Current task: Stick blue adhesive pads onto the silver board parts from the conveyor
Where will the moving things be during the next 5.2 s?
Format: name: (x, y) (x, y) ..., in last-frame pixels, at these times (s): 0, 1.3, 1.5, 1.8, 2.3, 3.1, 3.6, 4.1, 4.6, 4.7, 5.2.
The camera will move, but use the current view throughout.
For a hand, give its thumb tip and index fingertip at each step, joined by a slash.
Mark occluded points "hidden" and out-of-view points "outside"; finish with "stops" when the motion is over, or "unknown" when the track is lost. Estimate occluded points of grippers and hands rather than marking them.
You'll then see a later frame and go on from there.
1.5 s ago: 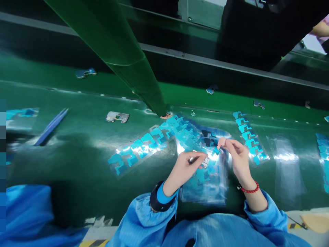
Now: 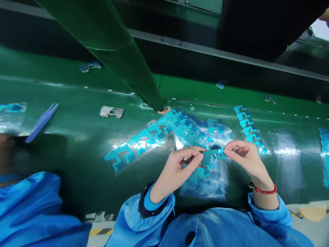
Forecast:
silver board part: (198, 152) (205, 148) (207, 147) (210, 147) (211, 150) stops
blue adhesive pad: (213, 155) (212, 148) (215, 145) (213, 151) (211, 150) stops
left hand: (204, 155)/(202, 166) (201, 149)/(203, 135) (201, 151)/(205, 138) (198, 153)/(207, 140) (199, 155)/(208, 141) (202, 158)/(209, 141) (202, 159)/(209, 141) (203, 158)/(209, 140) stops
right hand: (223, 152)/(224, 152) (224, 146)/(224, 147) (228, 146)/(229, 147) (225, 149)/(226, 154) (222, 148)/(222, 151) stops

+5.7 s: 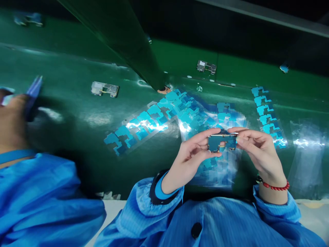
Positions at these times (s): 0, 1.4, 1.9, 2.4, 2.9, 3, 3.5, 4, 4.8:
silver board part: (222, 142) (222, 141) (224, 141) (225, 141) (225, 141) (226, 141) (218, 139) (227, 149) (259, 168)
blue adhesive pad: (222, 143) (222, 141) (224, 141) (225, 141) (225, 141) (226, 141) (218, 138) (227, 148) (259, 168)
right hand: (237, 140)/(237, 141) (236, 140)/(236, 141) (235, 141)/(235, 141) (235, 141)/(237, 142) (236, 140)/(238, 141) (237, 138)/(238, 140) (232, 143)/(228, 143) (234, 137)/(230, 139) (232, 141)/(230, 143)

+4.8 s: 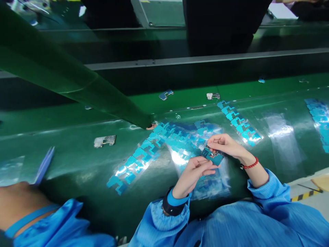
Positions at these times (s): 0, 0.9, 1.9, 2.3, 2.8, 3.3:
silver board part: (212, 155) (185, 106) (189, 98) stops
blue adhesive pad: (212, 155) (184, 106) (189, 98) stops
silver board part: (213, 96) hidden (218, 93) (183, 133) (189, 144) (200, 154)
left hand: (216, 161)/(213, 167) (189, 149)/(194, 145) (186, 146)/(191, 141) (170, 142)/(173, 143) (179, 146)/(178, 143) (193, 147)/(197, 150)
right hand: (207, 146)/(209, 149) (198, 98)/(199, 101) (215, 99)/(219, 97) (197, 148)/(196, 134) (207, 146)/(204, 140) (200, 175)/(193, 162)

